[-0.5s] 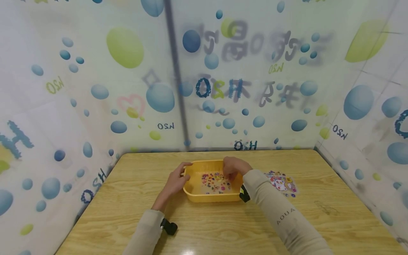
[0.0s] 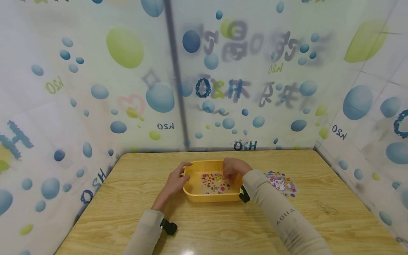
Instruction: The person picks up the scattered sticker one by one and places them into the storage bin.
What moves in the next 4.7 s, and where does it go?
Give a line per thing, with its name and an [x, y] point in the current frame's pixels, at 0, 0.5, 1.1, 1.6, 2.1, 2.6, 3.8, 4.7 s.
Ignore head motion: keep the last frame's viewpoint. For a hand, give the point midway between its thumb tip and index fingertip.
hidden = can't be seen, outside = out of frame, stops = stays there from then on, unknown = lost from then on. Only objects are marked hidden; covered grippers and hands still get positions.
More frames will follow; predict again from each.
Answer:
right hand: [223, 177] [223, 177] [225, 170] [244, 162] [256, 164] [269, 171] [280, 186] [281, 179]

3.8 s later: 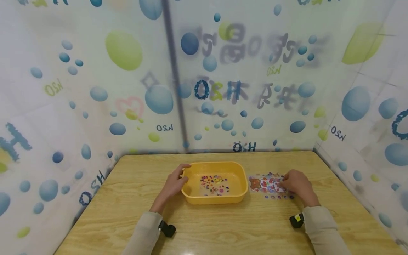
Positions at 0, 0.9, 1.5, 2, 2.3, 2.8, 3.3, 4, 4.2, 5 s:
clear sticker sheet with brown bear and white cat: [268, 184] [269, 184] [269, 185] [266, 185] [267, 185] [268, 182] [270, 176] [269, 171] [267, 171] [267, 163]
right hand: [279, 187] [280, 180] [278, 182] [278, 180] [278, 179] [279, 174] [282, 168] [282, 163] [281, 162] [279, 155]

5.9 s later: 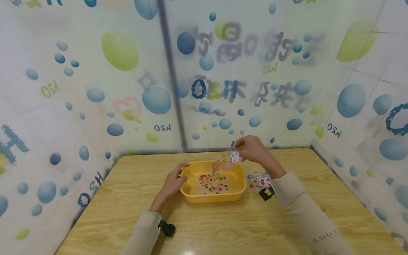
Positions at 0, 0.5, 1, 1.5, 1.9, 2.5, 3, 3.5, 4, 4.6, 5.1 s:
clear sticker sheet with brown bear and white cat: [226, 161] [212, 168] [206, 172] [207, 175] [210, 176] [211, 179] stops
right hand: [234, 150] [217, 156] [208, 159] [211, 159] [214, 162] [216, 164] [220, 167] [222, 166] [223, 166] [224, 169] [225, 173]

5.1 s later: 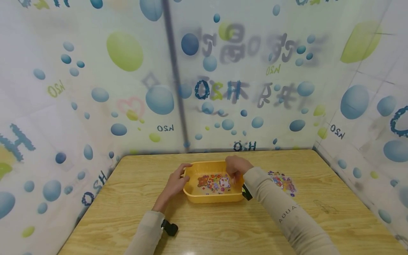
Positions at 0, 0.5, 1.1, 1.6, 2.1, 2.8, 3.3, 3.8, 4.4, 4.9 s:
right hand: [228, 174] [227, 177] [228, 177] [227, 176] [233, 170] [261, 170] [277, 176] [281, 181] [283, 182] [284, 186]

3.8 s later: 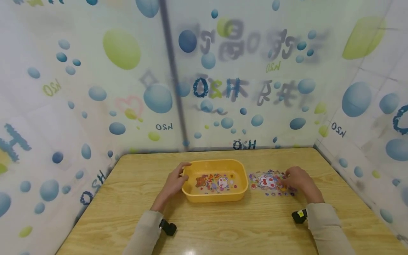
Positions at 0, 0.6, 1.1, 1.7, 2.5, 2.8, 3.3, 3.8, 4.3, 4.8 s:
clear sticker sheet with white character and red bow: [268, 182] [270, 181] [270, 181] [269, 181] [270, 180] [271, 179] [276, 171] [278, 164] [275, 160] [269, 158]
right hand: [280, 180] [282, 182] [283, 185] [285, 178] [287, 175] [287, 175] [292, 167] [294, 161] [291, 157] [286, 155]

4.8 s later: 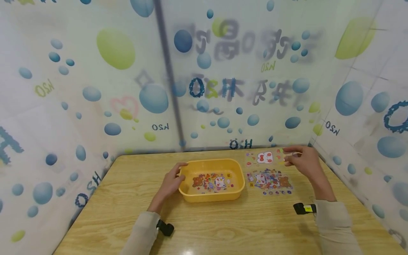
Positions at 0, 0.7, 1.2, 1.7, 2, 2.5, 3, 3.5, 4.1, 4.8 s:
clear sticker sheet with white character and red bow: [265, 157] [248, 155] [232, 158] [217, 163] [211, 166] [207, 170] [207, 173] [208, 175] [209, 177] [210, 178]
right hand: [281, 154] [264, 150] [245, 150] [227, 153] [219, 156] [213, 158] [211, 159] [214, 161] [218, 167] [219, 165]

